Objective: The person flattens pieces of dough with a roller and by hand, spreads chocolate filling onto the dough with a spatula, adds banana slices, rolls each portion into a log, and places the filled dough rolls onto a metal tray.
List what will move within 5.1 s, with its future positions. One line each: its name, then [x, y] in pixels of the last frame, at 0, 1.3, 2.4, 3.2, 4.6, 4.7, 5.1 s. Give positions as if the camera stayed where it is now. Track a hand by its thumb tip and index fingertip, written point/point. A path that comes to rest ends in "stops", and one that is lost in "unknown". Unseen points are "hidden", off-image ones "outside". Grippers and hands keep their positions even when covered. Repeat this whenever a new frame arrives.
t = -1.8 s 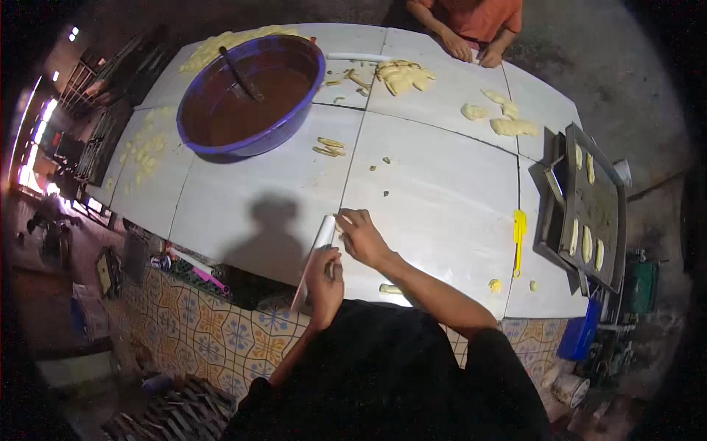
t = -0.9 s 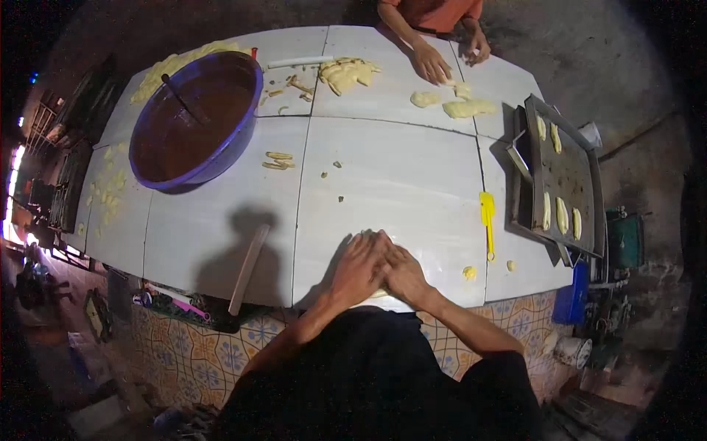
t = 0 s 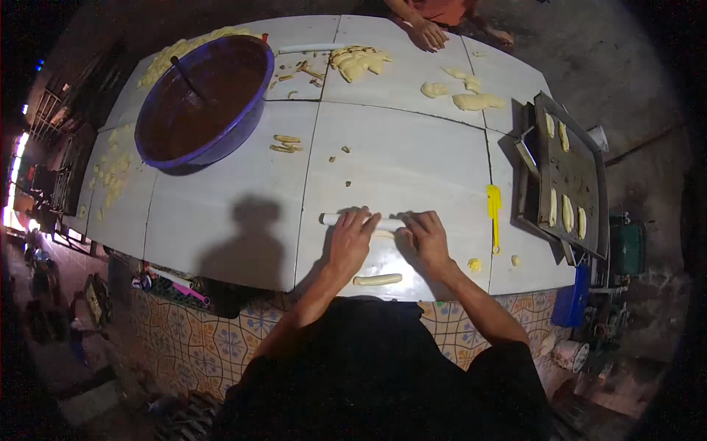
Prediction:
white rolling pin: [370, 222] [376, 206] [282, 243] [286, 243] [274, 239] stops
yellow spatula: [494, 213] [494, 213] [436, 154] [235, 119] [490, 226] stops
left hand: [364, 235]/[372, 219] [376, 267]/[376, 244] [283, 256]/[273, 241] [287, 260]/[278, 246] [277, 257]/[265, 236] [279, 256]/[266, 238] [281, 256]/[269, 241]
right hand: [403, 236]/[401, 218] [381, 272]/[379, 250] [434, 167]/[434, 150] [239, 112]/[237, 117] [397, 185]/[395, 176] [338, 166]/[335, 159] [295, 156]/[296, 152]

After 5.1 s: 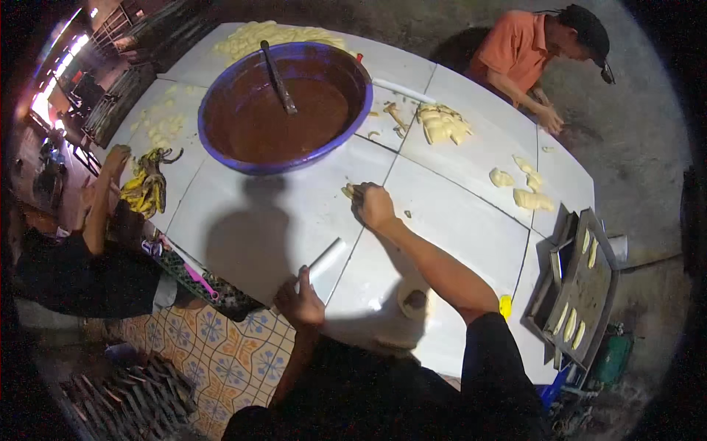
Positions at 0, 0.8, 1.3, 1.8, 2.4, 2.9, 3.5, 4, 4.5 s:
yellow dough piece: [413, 299] [417, 301] [418, 297] [421, 293] [420, 283] [428, 273] [403, 338] [408, 323] [592, 325]
filled dough log: [395, 343] [395, 343] [395, 343] [395, 343] [395, 343] [395, 343] [398, 344] [398, 325] [588, 323]
banana slice: [355, 190] [418, 285] [414, 300] hidden hidden hidden hidden hidden hidden
left hand: [310, 284]/[304, 267] [404, 282]/[410, 273] [399, 298]/[405, 291] [399, 288]/[406, 279] [410, 285]/[404, 256] [406, 270]/[417, 247] [378, 341]/[397, 320] [371, 308]/[371, 288] [361, 299]/[356, 282]
right hand: [356, 195]/[358, 190] [423, 288]/[425, 279] [422, 306]/[420, 294] [428, 296]/[426, 286] [418, 281]/[434, 263] [428, 279]/[430, 266] [401, 346]/[404, 325] [387, 325]/[393, 305] [580, 323]/[577, 316]

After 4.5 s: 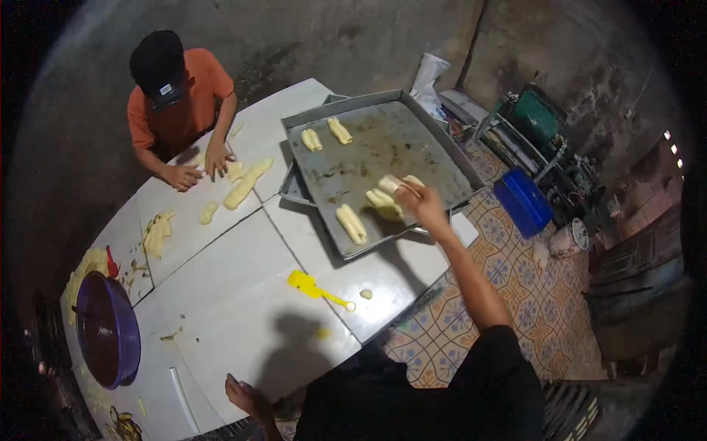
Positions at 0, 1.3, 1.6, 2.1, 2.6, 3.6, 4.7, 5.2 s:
yellow dough piece: [393, 184] [456, 179] stops
filled dough log: [389, 189] [451, 182] stops
left hand: [239, 378]/[229, 371] [225, 392]/[217, 385] [222, 394]/[217, 388] [225, 391]/[222, 386] [228, 389]/[224, 384] [236, 392]/[228, 387] [240, 253]/[236, 240] [262, 197]/[253, 194]
right hand: [395, 192]/[391, 189] [277, 362]/[268, 338] [258, 374]/[246, 351] [254, 396]/[243, 384] [356, 283]/[357, 272] [243, 251]/[243, 241] [284, 189]/[289, 177] [257, 177]/[262, 176]

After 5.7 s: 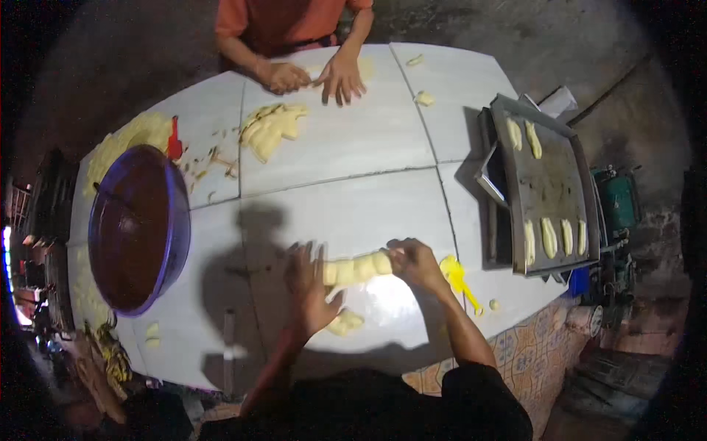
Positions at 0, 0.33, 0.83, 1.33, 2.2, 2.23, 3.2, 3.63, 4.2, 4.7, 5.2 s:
yellow dough lump: [345, 322] [345, 322] [345, 322] [345, 322] [345, 322] [345, 322] [345, 322] [345, 322] [308, 315] [337, 332] [326, 329]
long dough piece: [357, 268] [347, 268] [377, 276] [367, 279] [350, 285] [356, 284] [315, 296] [250, 305] [286, 295] stops
small dough ball: hidden hidden hidden [368, 232] [313, 212] stops
small dough ball: hidden hidden hidden [401, 248] [392, 246] [401, 239] [341, 237] stops
small dough ball: hidden hidden hidden hidden hidden hidden hidden hidden [444, 265] [430, 273] [430, 273]
left hand: [344, 288]/[331, 245] [390, 255]/[385, 244] [387, 289]/[376, 279] [372, 257]/[367, 243] [334, 264]/[310, 227] [342, 269]/[329, 234] [274, 295]/[291, 284] [261, 312]/[252, 297] [315, 311]/[312, 294] [331, 335]/[325, 317] [355, 357]/[336, 323]
right hand: [392, 247]/[392, 242] [466, 234]/[477, 220] [395, 278]/[395, 273] [417, 251]/[437, 217] [405, 231]/[432, 202] [410, 234]/[429, 210] [322, 302]/[321, 282] [367, 294]/[365, 270] [416, 284]/[435, 260] [337, 332]/[341, 310] [349, 346]/[341, 325]

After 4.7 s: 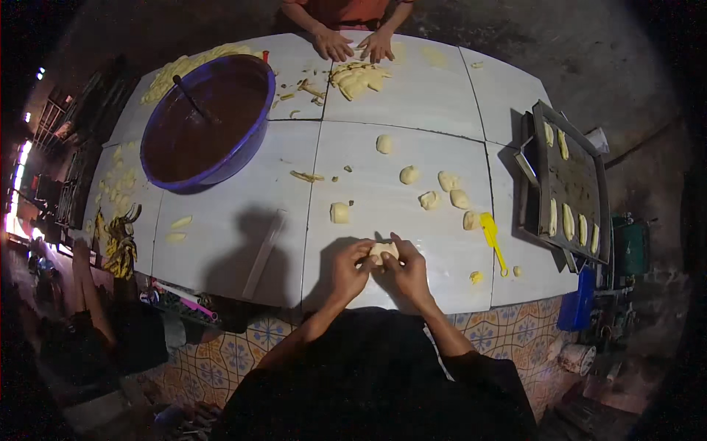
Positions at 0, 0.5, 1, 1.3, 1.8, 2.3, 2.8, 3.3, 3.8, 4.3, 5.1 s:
white rolling pin: [264, 254] [264, 254] [268, 251] [306, 256] [370, 266] [372, 226] [371, 214] [275, 269] [278, 268] [280, 274] [272, 268]
yellow spatula: [493, 239] [493, 239] [493, 239] [493, 239] [493, 239] [493, 239] [492, 228] [449, 179] [239, 124] [245, 144] [416, 268]
long dough piece: [340, 212] [340, 212] [341, 210] [407, 173] stops
left hand: [374, 258]/[372, 240] [390, 288]/[382, 247] [280, 245]/[259, 228] [302, 271]/[296, 255] [346, 273]/[356, 257] [357, 199]/[346, 174] [373, 218]/[391, 194] [286, 276]/[277, 253] [292, 270]/[283, 253] [291, 275]/[283, 260] [279, 269]/[271, 248]
right hand: [384, 252]/[389, 236] [383, 280]/[383, 254] [350, 226]/[346, 213] [394, 201]/[395, 182] [395, 274]/[396, 259] [394, 213]/[393, 200] [494, 231]/[500, 215] [456, 188]/[455, 184] [248, 129]/[247, 129] [293, 143]/[278, 154] [426, 279]/[424, 264]

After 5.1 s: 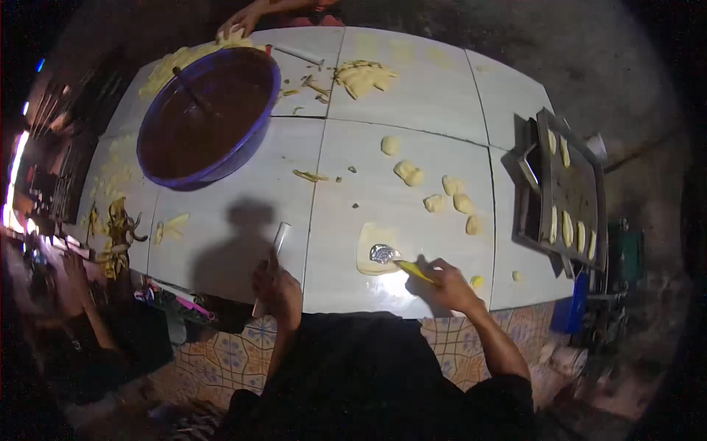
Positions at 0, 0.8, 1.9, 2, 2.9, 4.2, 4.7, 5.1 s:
white rolling pin: [272, 268] [259, 271] [311, 269] [311, 269] [311, 269] [311, 269] hidden hidden
yellow spatula: [420, 272] [487, 237] stops
banana slice: [307, 175] [308, 178] [379, 259] [377, 258] hidden hidden hidden hidden
yellow dough lump: [378, 248] [378, 248] [379, 247] [379, 246] [376, 240] [381, 290] stops
small dough ball: [434, 203] [434, 203] [434, 203] [434, 203] [434, 203] [439, 199] [380, 236] [380, 240]
left hand: [278, 269]/[271, 247] [286, 267]/[275, 247] [370, 260]/[370, 254] [369, 266]/[368, 259] [369, 252]/[359, 231] [369, 237]/[367, 216] [374, 241]/[369, 222] [393, 272]/[383, 233]
right hand: [427, 282]/[426, 267] [321, 184]/[317, 175] [392, 263]/[386, 253] [392, 269]/[387, 257] [385, 250]/[389, 232] [425, 203]/[428, 193] [394, 233]/[391, 223] [383, 263]/[385, 238]

